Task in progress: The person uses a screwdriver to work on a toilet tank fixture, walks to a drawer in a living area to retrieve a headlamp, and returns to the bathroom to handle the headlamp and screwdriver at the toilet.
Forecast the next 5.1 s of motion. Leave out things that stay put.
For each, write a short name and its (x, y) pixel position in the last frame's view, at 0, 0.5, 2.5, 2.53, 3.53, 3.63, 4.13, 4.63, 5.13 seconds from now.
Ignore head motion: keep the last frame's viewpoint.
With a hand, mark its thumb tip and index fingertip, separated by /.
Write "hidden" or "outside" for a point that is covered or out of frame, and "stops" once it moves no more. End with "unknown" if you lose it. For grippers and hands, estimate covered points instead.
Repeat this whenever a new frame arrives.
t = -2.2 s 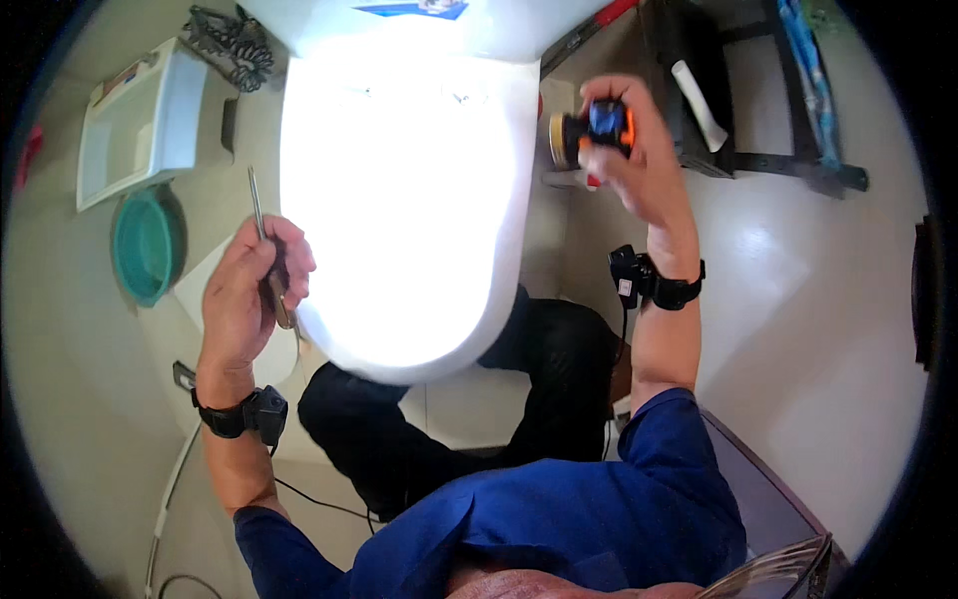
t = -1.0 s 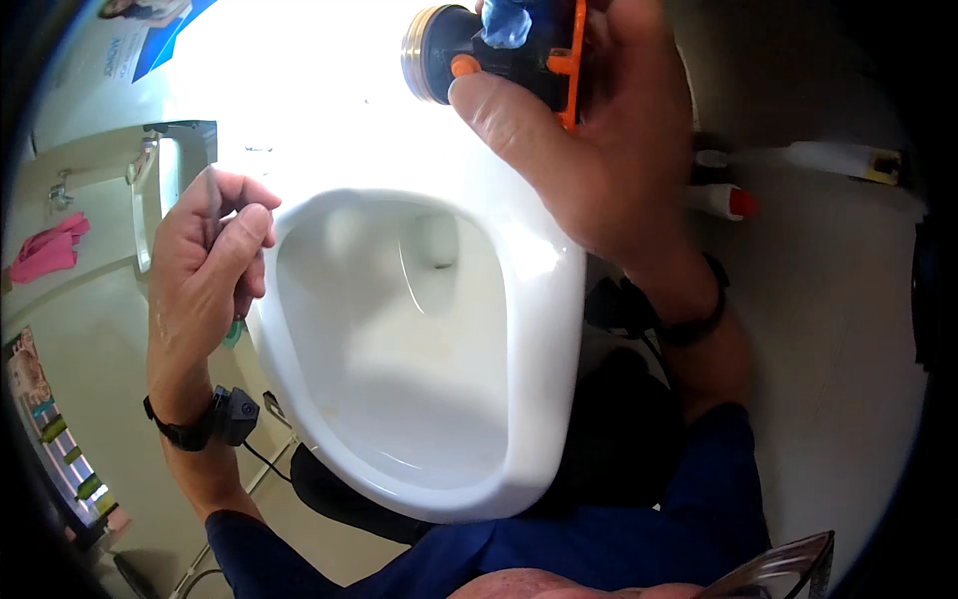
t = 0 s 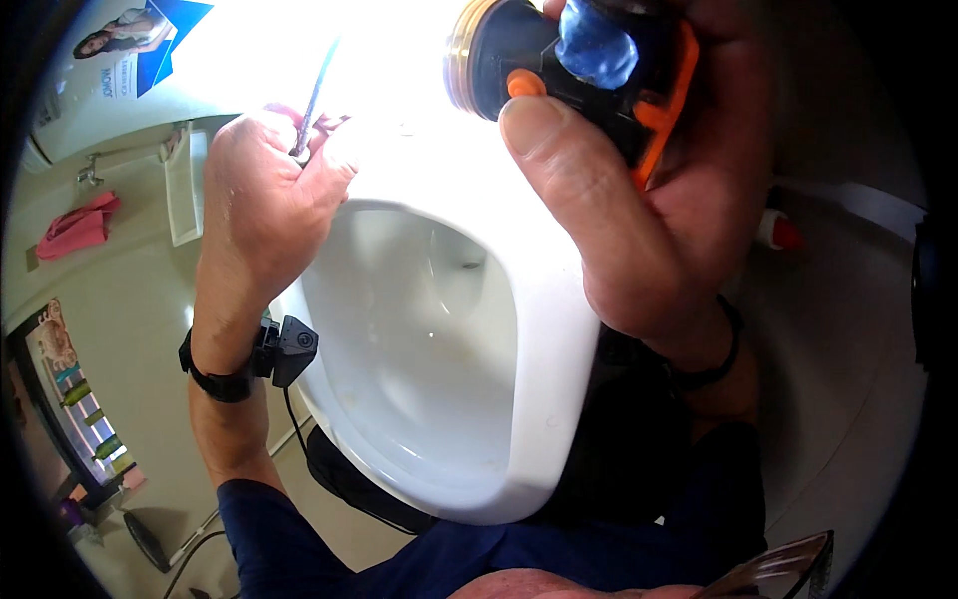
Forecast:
black and orange headlamp: (572, 72) (601, 40) (243, 425) (226, 431) (256, 371) (262, 368) (260, 423) (249, 412) (248, 408)
screwdriver with brown handle: (305, 135) (306, 140) (298, 427) (301, 433) (265, 393) (271, 390) (267, 409) (256, 403) (255, 403)
left hand: (358, 131)/(325, 145) (355, 124)/(339, 107) (250, 394)/(356, 363) (253, 409)/(358, 373) (206, 358)/(327, 363) (210, 361)/(337, 365) (197, 413)/(356, 422) (195, 407)/(329, 392) (196, 402)/(326, 396)
right hand: (561, 152)/(619, 47) (578, 164)/(649, 46) (311, 421)/(157, 409) (293, 431)/(160, 431) (352, 52)/(359, 12) (401, 30)/outside (420, 184)/(351, 149) (391, 119)/(363, 72) (443, 40)/outside

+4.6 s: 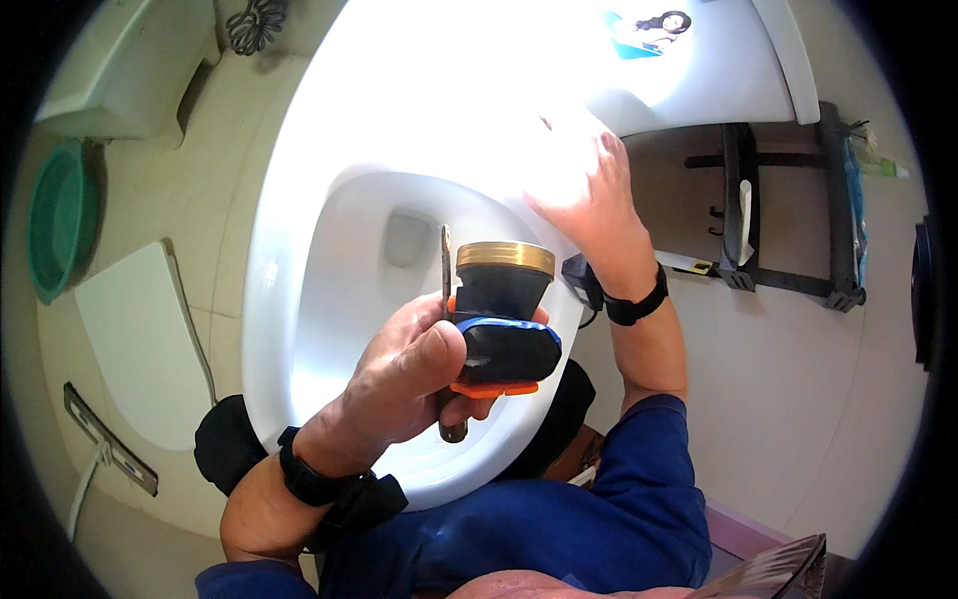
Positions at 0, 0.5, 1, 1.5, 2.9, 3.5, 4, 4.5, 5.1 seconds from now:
black and orange headlamp: (504, 319) (502, 315) (506, 316) (511, 322) (510, 322) (478, 322) (467, 320) (478, 309) (420, 287)
screwdriver with brown handle: (448, 329) (446, 329) (451, 332) (453, 336) (450, 341) (461, 358) (461, 421) (485, 419) (465, 410)
left hand: (427, 328)/(524, 305) (426, 319)/(524, 308) (433, 317)/(524, 311) (434, 331)/(527, 309) (433, 328)/(523, 314) (378, 310)/(509, 301) (356, 318)/(503, 299) (354, 305)/(510, 293) (279, 327)/(473, 256)
right hand: (531, 162)/(533, 128) (549, 138)/(551, 102) (513, 114)/(513, 104) (530, 108)/(538, 92) (619, 78)/(625, 73) (720, 278)/(710, 280) (726, 330)/(718, 332) (685, 339)/(680, 341) (658, 356)/(657, 359)

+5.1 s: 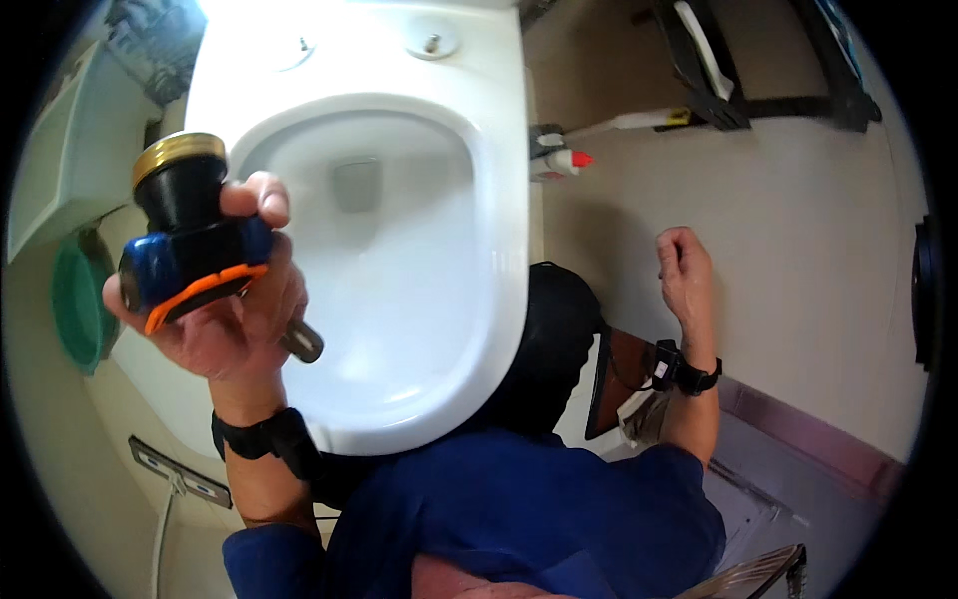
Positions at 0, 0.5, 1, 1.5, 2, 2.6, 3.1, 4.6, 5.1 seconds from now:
black and orange headlamp: (192, 232) (200, 238) (220, 232) (216, 276) (306, 313) (349, 315) (341, 303) (374, 305) (374, 299)
screwdriver with brown handle: (292, 332) (299, 332) (311, 321) (309, 370) (278, 319) (300, 305) (291, 272) (324, 301) (326, 293)
left hand: (107, 295)/(241, 185) (139, 295)/(249, 196) (170, 284)/(265, 196) (120, 343)/(261, 228) (167, 338)/(370, 270) (218, 352)/(407, 261) (211, 339)/(403, 275) (256, 337)/(423, 259) (256, 326)/(425, 258)
right hand: (663, 235)/(665, 240) (622, 320)/(622, 316) (677, 407)/(681, 413) (648, 379)/(652, 378) (604, 297)/(598, 285) (405, 57)/(431, 23) (423, 50)/(428, 24) (478, 4)/outside (425, 53)/(427, 15)

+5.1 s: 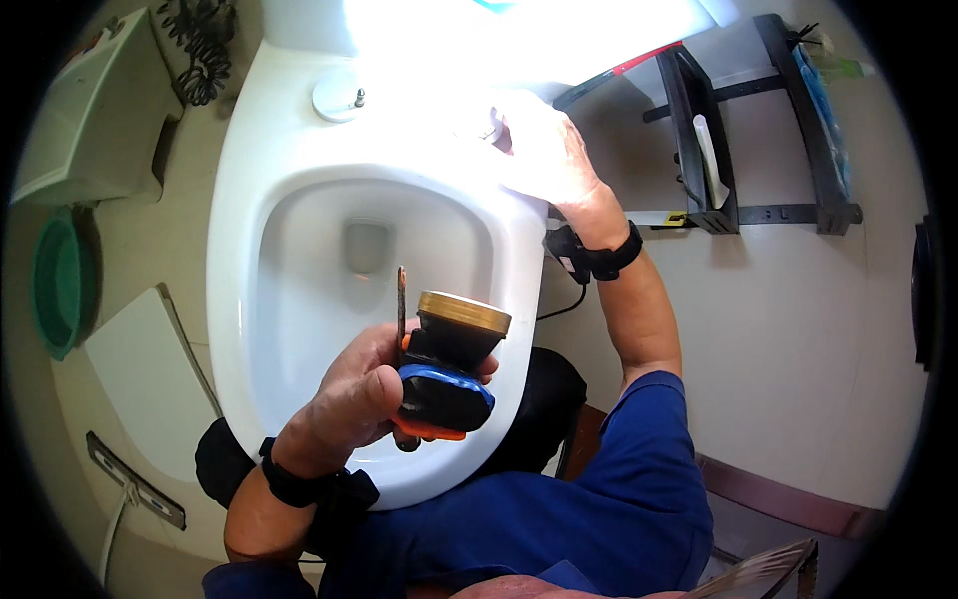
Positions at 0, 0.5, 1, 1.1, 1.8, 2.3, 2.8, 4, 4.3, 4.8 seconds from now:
black and orange headlamp: (451, 365) (453, 368) (464, 381) (466, 382) (471, 381) (473, 386) (478, 403) (420, 349) (470, 310) (471, 283)
screwdriver with brown handle: (403, 353) (402, 360) (399, 379) (400, 380) (403, 374) (402, 379) (411, 388) (381, 323) (442, 276) (442, 220)
round white hinge cap: (484, 126) (484, 126) (468, 115) (468, 115) (471, 115) (476, 117) (463, 126) (528, 124) (538, 143) (529, 137)
left hand: (370, 381)/(473, 331) (376, 384)/(474, 331) (392, 392)/(476, 377) (396, 393)/(476, 380) (410, 393)/(483, 374) (414, 398)/(477, 386) (430, 418)/(479, 402) (330, 346)/(461, 326) (394, 281)/(491, 303) (417, 256)/(494, 290)
right hand: (480, 136)/(488, 99) (471, 130)/(486, 99) (460, 128)/(482, 89) (461, 126)/(482, 88) (461, 125)/(484, 92) (478, 138)/(489, 94) (483, 146)/(451, 89) (529, 139)/(533, 92) (545, 157)/(552, 132) (524, 151)/(536, 126)

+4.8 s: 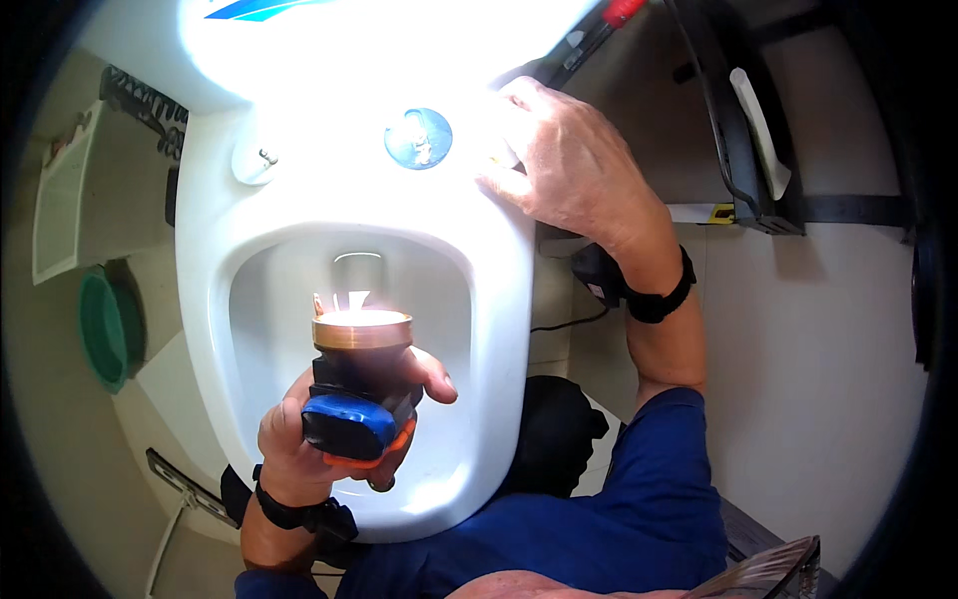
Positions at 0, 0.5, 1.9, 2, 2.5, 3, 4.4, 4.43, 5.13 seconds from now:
black and orange headlamp: (361, 386) (321, 381) (363, 410) (360, 411) (369, 417) (374, 408) (352, 422) (352, 421) (381, 435)
screwdriver with brown handle: (320, 317) (334, 463) (503, 55) (501, 56) (495, 50) (481, 55) (451, 47) stops
left hand: (259, 393)/(424, 368) (259, 427)/(377, 325) (290, 357)/(410, 392) (285, 358)/(405, 394) (289, 365)/(417, 394) (288, 349)/(420, 403) (270, 370)/(397, 393) (271, 371)/(397, 394) (306, 387)/(421, 413)
right hand: (487, 158)/(502, 120) (492, 256)/(503, 195) (498, 33)/(514, 1) (498, 29)/(516, 1) (489, 25)/outside (486, 47)/(475, 11) (463, 60)/(476, 33) (461, 55)/(464, 20) (452, 76)/(471, 43)

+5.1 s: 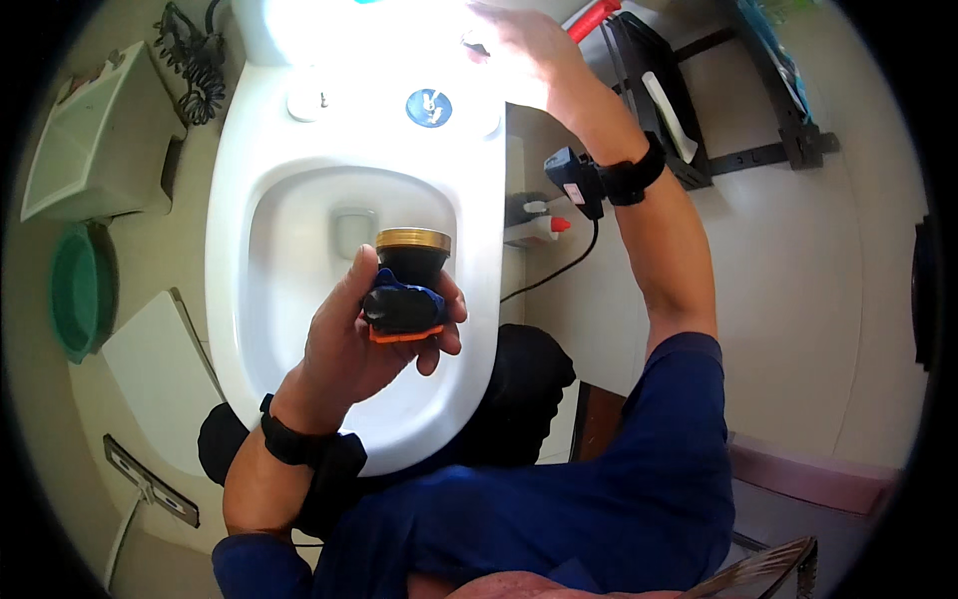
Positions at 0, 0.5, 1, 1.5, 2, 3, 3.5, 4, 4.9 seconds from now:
black and orange headlamp: (407, 285) (407, 291) (406, 290) (405, 297) (404, 303) (417, 307) (423, 309) (423, 316) (418, 303)
screwdriver with brown handle: (470, 45) (562, 80) (501, 93) (449, 108) (446, 103) (510, 103) (571, 199) (554, 253) (548, 183)
round white hinge cap: (481, 118) (481, 118) (481, 118) hidden hidden (489, 106) (543, 182) (543, 198) (475, 265)
left hand: (353, 235)/(441, 267) (350, 240)/(443, 291) (360, 243)/(441, 270) (360, 253)/(441, 273) (359, 259)/(446, 276) unknown
right hand: (470, 62)/(482, 45) (537, 79)/(547, 74) (458, 119)/(467, 89) (426, 113)/(429, 73) (428, 118)/(421, 76) (484, 113)/(500, 75) (539, 198)/(546, 162) (566, 198)/(519, 177) (517, 160)/(527, 171)

